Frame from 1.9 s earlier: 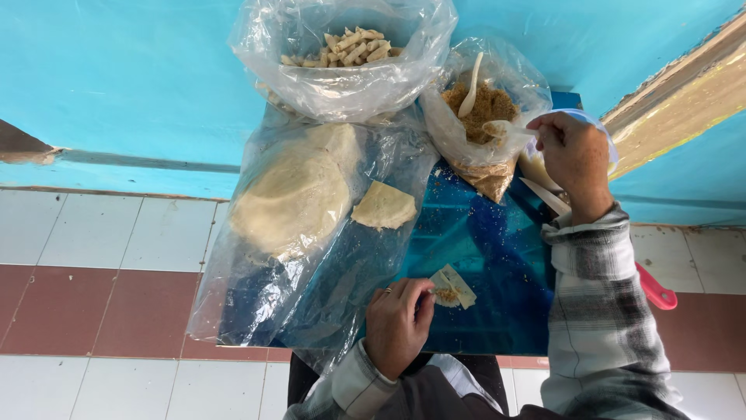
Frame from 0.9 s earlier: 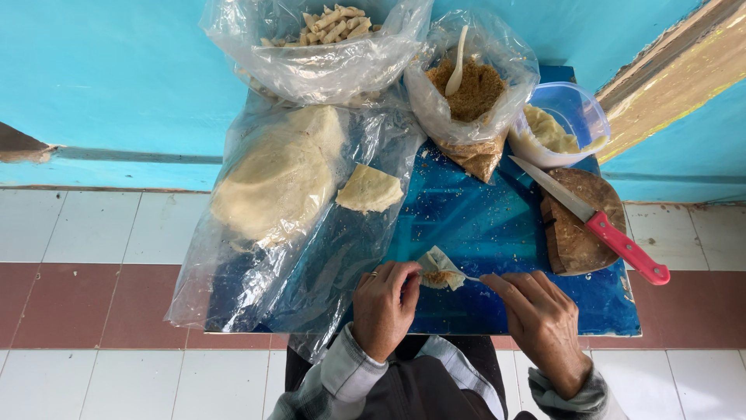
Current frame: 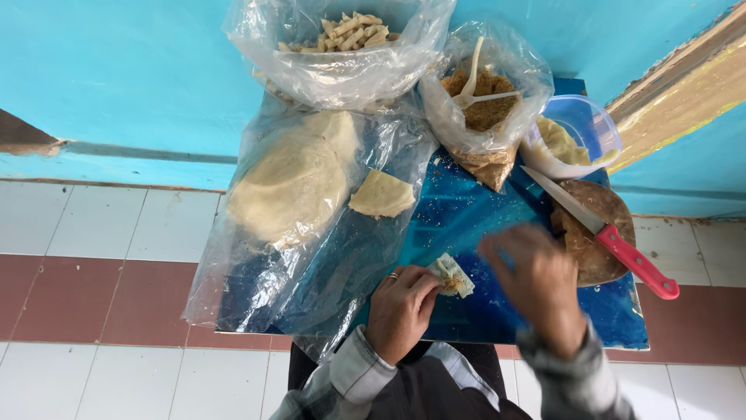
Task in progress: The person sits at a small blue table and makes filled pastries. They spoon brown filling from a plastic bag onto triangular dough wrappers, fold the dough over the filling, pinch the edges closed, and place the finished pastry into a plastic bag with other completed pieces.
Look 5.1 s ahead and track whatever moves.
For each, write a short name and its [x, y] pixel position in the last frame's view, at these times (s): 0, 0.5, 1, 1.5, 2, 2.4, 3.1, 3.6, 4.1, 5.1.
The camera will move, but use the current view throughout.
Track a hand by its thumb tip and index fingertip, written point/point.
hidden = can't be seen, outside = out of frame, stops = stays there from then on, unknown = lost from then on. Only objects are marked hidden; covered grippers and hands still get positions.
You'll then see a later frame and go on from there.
dough wrapper with brown filling: [452, 278] [448, 276] [446, 273] [446, 267] [444, 266] [442, 265] [444, 265] [443, 264] [443, 261] [442, 256]
left hand: [436, 290]/[438, 284] [431, 288]/[426, 271] [435, 296]/[439, 279] [433, 281]/[436, 273] [439, 272]/[433, 268] [436, 282]/[434, 272] [436, 272]/[433, 270] [437, 272]/[435, 269] [437, 272]/[440, 264] [432, 265]/[439, 252]
right hand: [475, 239]/[482, 234] [470, 290]/[477, 282] [453, 300]/[460, 279] [452, 289]/[446, 275] [450, 279]/[452, 270] [448, 277]/[447, 269] [452, 289]/[452, 277] [450, 275]/[452, 266] [447, 269]/[452, 261] [465, 271]/[449, 247]

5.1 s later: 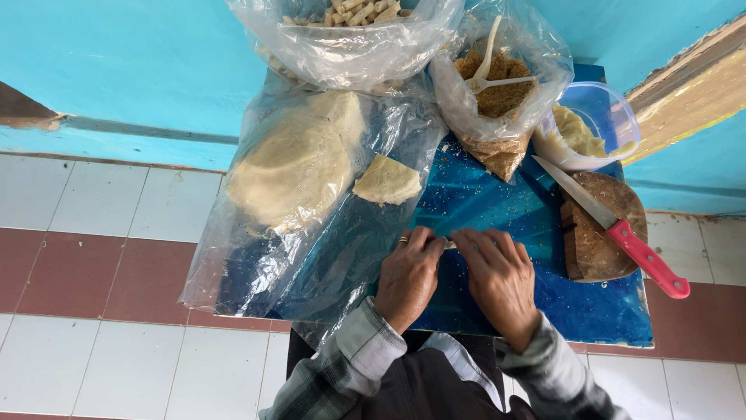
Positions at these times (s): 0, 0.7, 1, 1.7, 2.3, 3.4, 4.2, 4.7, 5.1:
dough wrapper with brown filling: [449, 244] [450, 256] [450, 266] [431, 263] hidden hidden hidden hidden hidden
left hand: [437, 253]/[444, 239] [454, 259]/[452, 235] [454, 267]/[444, 251] [438, 275]/[430, 258] [415, 284]/[413, 265] [357, 214]/[363, 204] [370, 246]/[378, 236] [351, 217]/[355, 210] [354, 220]/[360, 214]
right hand: [471, 259]/[455, 235] [462, 263]/[464, 237] [450, 284]/[462, 259] [442, 276]/[444, 253] [421, 177]/[414, 167] [410, 244]/[429, 193] [474, 227]/[525, 185] [429, 205]/[437, 170] [484, 157]/[466, 133]

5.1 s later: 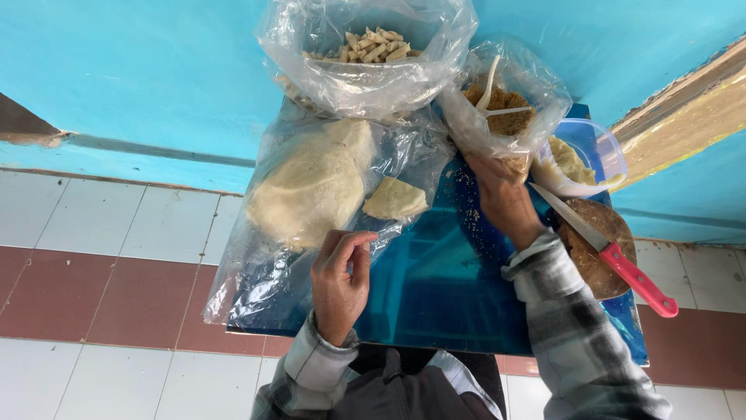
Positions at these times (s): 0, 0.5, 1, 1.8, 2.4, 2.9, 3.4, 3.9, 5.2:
left hand: [366, 241]/[373, 236] [365, 242]/[372, 238] [371, 253]/[378, 249] [374, 257]/[384, 253] [410, 292]/[416, 274] [440, 298]/[448, 285] [434, 291]/[444, 281] [422, 312]/[425, 285] [387, 242]/[386, 213]
right hand: [483, 183]/[466, 161] [477, 198]/[452, 190] [507, 209]/[487, 194] [469, 194]/[442, 183] [486, 212]/[486, 208] [481, 228]/[486, 224] [490, 199]/[472, 187] [462, 208]/[456, 203] [400, 207]/[403, 200]

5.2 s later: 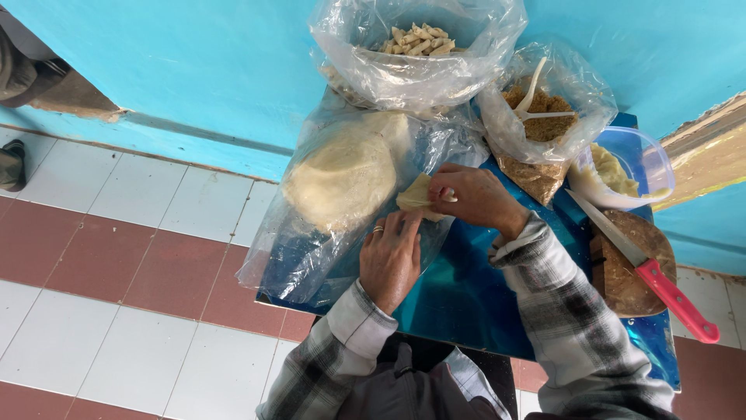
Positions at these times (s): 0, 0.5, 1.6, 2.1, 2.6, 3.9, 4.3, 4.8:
thin triangular dough wrapper: [420, 196] [418, 198] [499, 215] [513, 295] [494, 266] [495, 289] stops
left hand: [416, 236]/[418, 208] [409, 237]/[411, 202] [430, 239]/[429, 209] [499, 303]/[493, 292] [454, 258]/[465, 246] [459, 315]/[471, 301] stops
right hand: [432, 203]/[435, 197] [421, 203]/[424, 198] [512, 203]/[501, 194] [524, 277]/[512, 272] [501, 293]/[484, 273] [498, 268]/[501, 264] [528, 258]/[530, 251] [506, 291]/[511, 284]

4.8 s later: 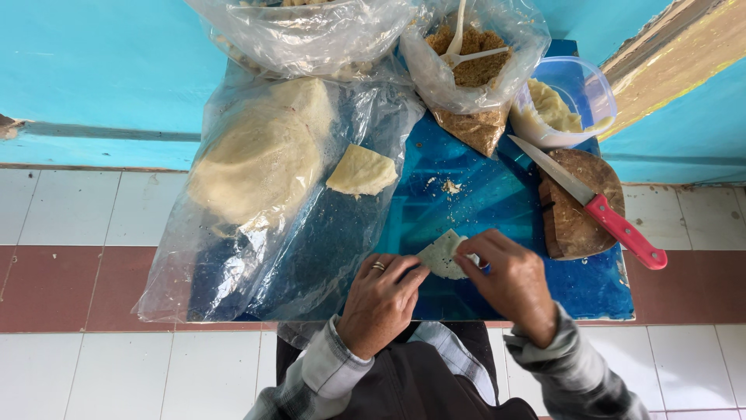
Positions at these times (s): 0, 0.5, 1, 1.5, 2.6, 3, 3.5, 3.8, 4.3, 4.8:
left hand: [417, 285]/[426, 269] [436, 275]/[443, 261] stops
right hand: [461, 255]/[465, 248] [454, 266]/[460, 260] [456, 247]/[454, 239] [568, 104]/[566, 99] [534, 212]/[513, 195] [484, 257]/[452, 232] [490, 246]/[455, 230] [501, 248]/[468, 227] [479, 194]/[469, 180] [466, 210]/[451, 194]

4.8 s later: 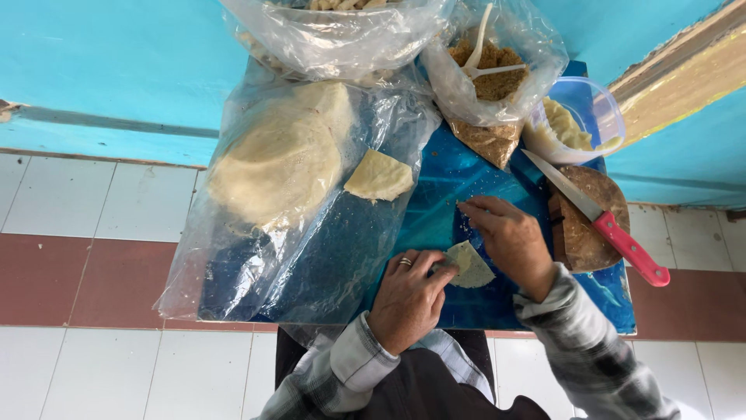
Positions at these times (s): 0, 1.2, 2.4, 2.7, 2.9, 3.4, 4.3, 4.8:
left hand: [442, 288]/[455, 269] [443, 282]/[452, 269] [436, 278]/[448, 265] [443, 283]/[449, 272] [445, 275]/[443, 271] [442, 276]/[451, 263] [443, 275]/[449, 264] [446, 271]/[443, 266]
right hand: [475, 221]/[461, 204] [468, 211]/[440, 203] [478, 251]/[472, 245] [475, 271]/[474, 266] [473, 273]/[475, 266] [486, 231]/[466, 227] [487, 245]/[481, 227] [474, 263]/[475, 258]

